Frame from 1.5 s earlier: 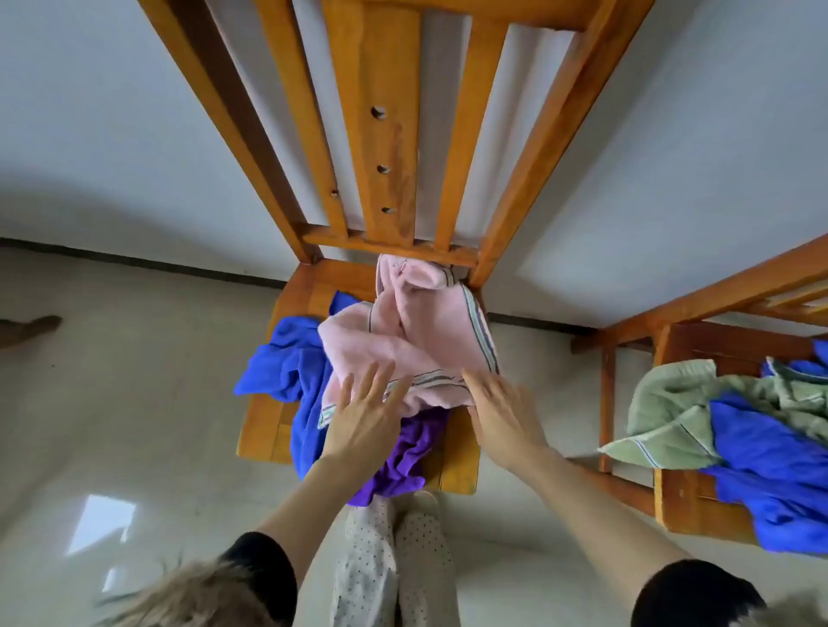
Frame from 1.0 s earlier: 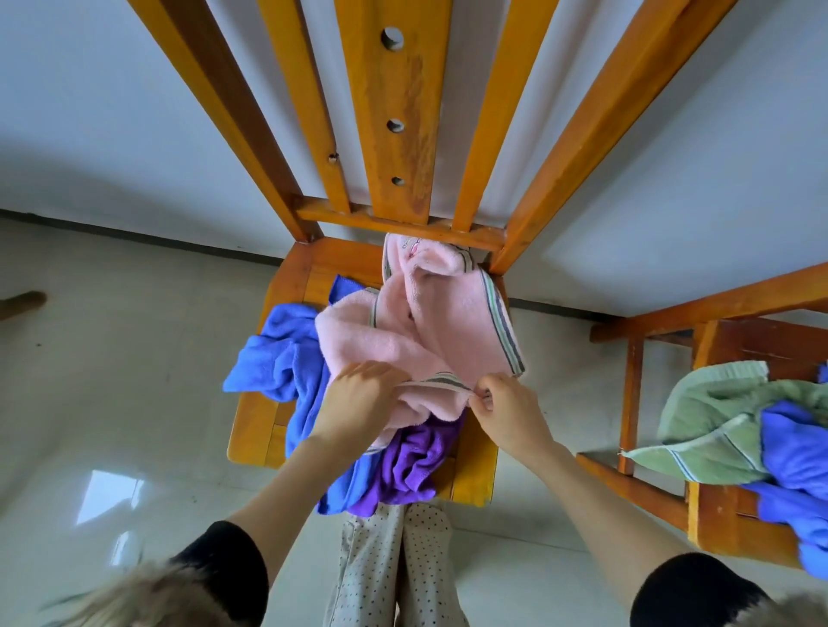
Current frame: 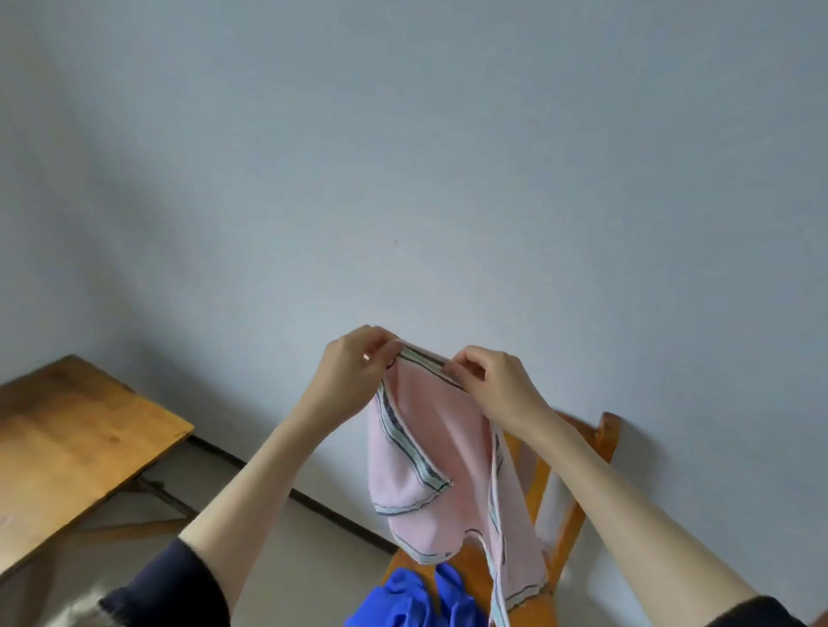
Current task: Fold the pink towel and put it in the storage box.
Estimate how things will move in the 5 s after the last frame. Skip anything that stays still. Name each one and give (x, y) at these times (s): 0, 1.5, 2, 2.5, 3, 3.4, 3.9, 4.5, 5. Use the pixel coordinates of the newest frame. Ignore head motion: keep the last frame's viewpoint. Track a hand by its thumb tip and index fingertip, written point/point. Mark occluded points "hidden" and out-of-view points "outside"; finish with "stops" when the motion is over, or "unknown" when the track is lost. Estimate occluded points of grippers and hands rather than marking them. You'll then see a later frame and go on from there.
pink towel with striped edges: (444, 465) outside outside outside outside outside outside outside outside
left hand: (395, 340)/(403, 354) outside outside outside outside outside outside outside outside
right hand: (443, 364)/(447, 380) (8, 378)/(26, 386) (2, 379)/(25, 381) (15, 374)/(21, 375) outside outside outside outside outside

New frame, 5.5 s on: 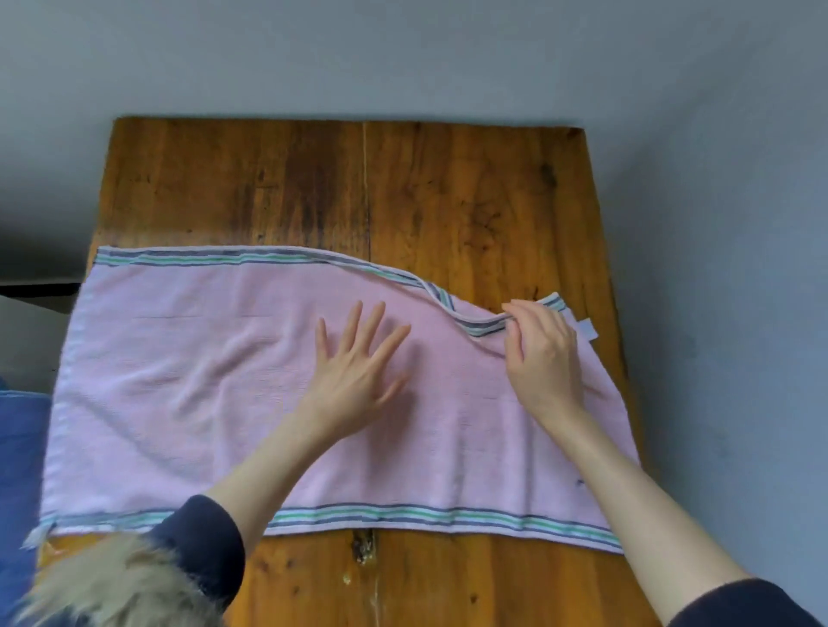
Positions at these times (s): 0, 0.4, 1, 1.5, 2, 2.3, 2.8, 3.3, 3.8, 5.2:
pink towel with striped edges: (343, 394) (375, 390) (385, 394) (398, 381) (409, 352) (402, 353) (404, 356) (407, 376) (426, 387) (366, 387)
left hand: (404, 371)/(404, 319) (486, 363)/(490, 305) (496, 369)/(492, 309) (524, 349)/(529, 294) (541, 326)/(536, 275) (538, 336)/(524, 284) (547, 324)/(539, 275) (576, 437)/(565, 379) (650, 480)/(608, 435) (531, 428)/(529, 438)
right hand: (516, 322)/(506, 308) (582, 333)/(588, 339) (546, 334)/(572, 315) (623, 272)/(624, 279) (620, 286)/(647, 305) (616, 260)/(609, 274) (631, 285)/(622, 297) (637, 434)/(638, 450) (636, 428)/(628, 435) (590, 263)/(592, 273)

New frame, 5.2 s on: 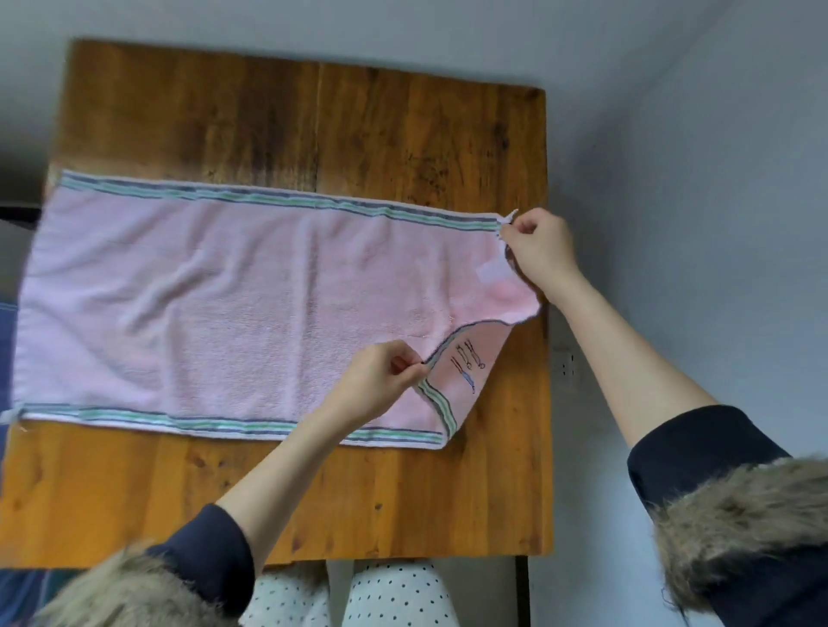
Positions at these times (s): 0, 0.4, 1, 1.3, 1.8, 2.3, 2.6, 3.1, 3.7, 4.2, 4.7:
pink towel with striped edges: (278, 317) (158, 307) (119, 316) (162, 307) (236, 357) (279, 394) (280, 391) (248, 385) (270, 385) (265, 391) (144, 340)
left hand: (426, 367)/(421, 375) (196, 359)/(172, 374) outside (17, 382)/(15, 364) (86, 336)/(95, 311) (150, 295)/(152, 287) (145, 291)/(152, 301) (91, 275)/(100, 278) (140, 285)/(132, 288) (138, 300)/(124, 302) outside
right hand: (506, 223)/(507, 232) (267, 171)/(274, 184) (65, 176)/(81, 186) (190, 270)/(195, 220) (294, 341)/(316, 305) (382, 284)/(399, 277) (374, 253)/(380, 256) (359, 221)/(350, 226) (336, 242)/(340, 243) (333, 251)/(335, 254) (375, 202)/(366, 216)

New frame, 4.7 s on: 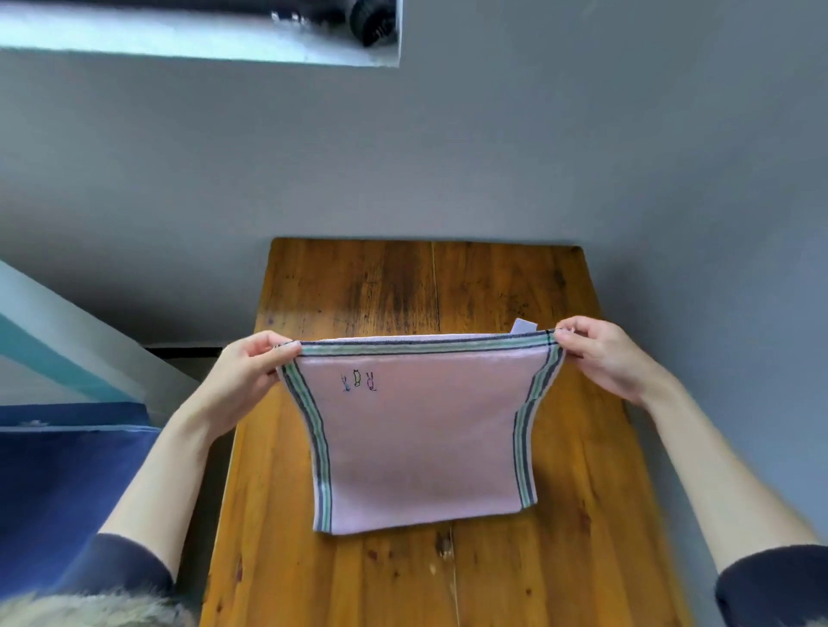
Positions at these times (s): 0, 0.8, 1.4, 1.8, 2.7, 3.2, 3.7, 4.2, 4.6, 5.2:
pink towel with striped edges: (422, 427) (440, 338) (427, 309) (412, 335) (451, 360) (453, 472) (447, 440) (441, 420) stops
left hand: (301, 347)/(300, 355) (187, 176)/(191, 194) (207, 211)/(215, 198) (207, 216)/(216, 220) (311, 376)/(314, 376) (350, 524)/(349, 524) (339, 410)/(345, 410) (350, 365)/(352, 368) (349, 366)/(337, 364) (403, 416)/(393, 381)
right hand: (549, 332)/(544, 341) (677, 163)/(690, 168) (647, 168)/(627, 170) (618, 201)/(604, 209) (594, 345)/(588, 345) (571, 498)/(571, 504) (547, 398)/(543, 400) (523, 361)/(522, 364) (520, 362)/(527, 364) (479, 406)/(489, 377)

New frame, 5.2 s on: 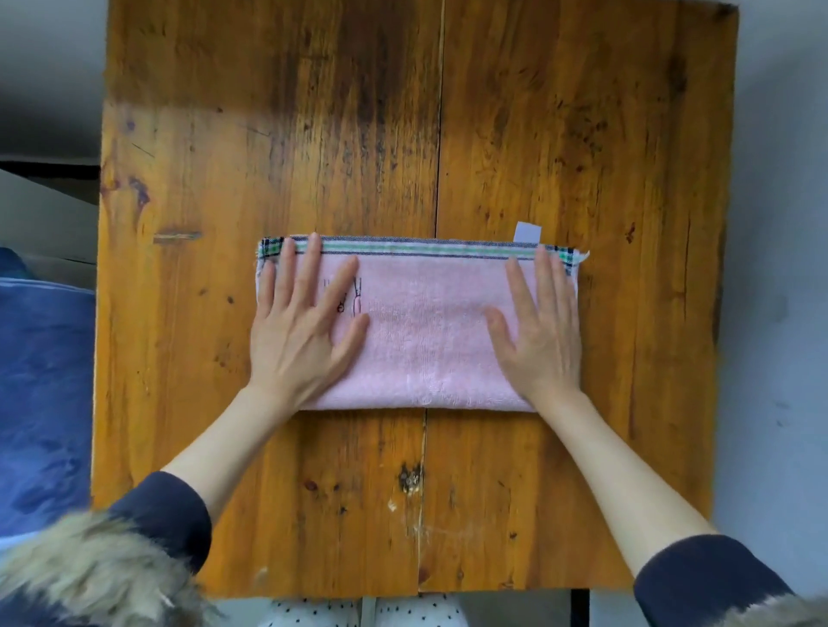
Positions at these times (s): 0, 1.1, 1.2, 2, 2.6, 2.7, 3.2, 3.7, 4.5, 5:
pink towel with striped edges: (419, 326) (419, 326) (408, 325) (383, 324) (443, 325) (444, 324) (459, 327) (460, 329) (453, 333) (448, 332)
left hand: (365, 312)/(352, 254) (268, 316)/(264, 318) (256, 308)/(250, 311) (293, 265)/(295, 244) (505, 329)/(502, 300) (512, 331)/(509, 304) (461, 342)/(466, 317) (455, 352)/(463, 296) (453, 327)/(459, 272) (396, 308)/(368, 276)
right hand: (488, 304)/(511, 257) (376, 336)/(395, 279) (366, 336)/(387, 279) (393, 316)/(397, 268) (531, 372)/(511, 355) (533, 369)/(510, 354) (510, 360)/(506, 351) (504, 354)/(506, 314) (474, 324)/(488, 271) (504, 332)/(520, 329)

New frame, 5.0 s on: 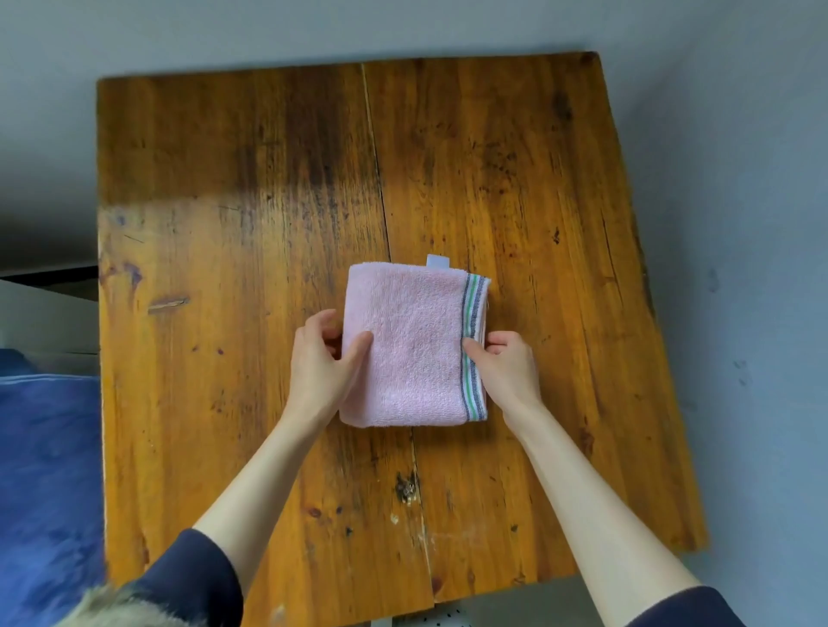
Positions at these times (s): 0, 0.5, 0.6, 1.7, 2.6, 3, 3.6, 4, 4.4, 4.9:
pink towel with striped edges: (414, 344) (414, 345) (414, 344) (148, 553) outside outside outside outside stops
left hand: (365, 331)/(338, 309) (371, 333)/(348, 329) (370, 335)/(349, 327) (29, 589)/(9, 577) unknown
right hand: (464, 336)/(481, 333) (459, 338)/(462, 344) (463, 336)/(468, 343) (240, 467)/(220, 440) outside outside outside outside outside outside

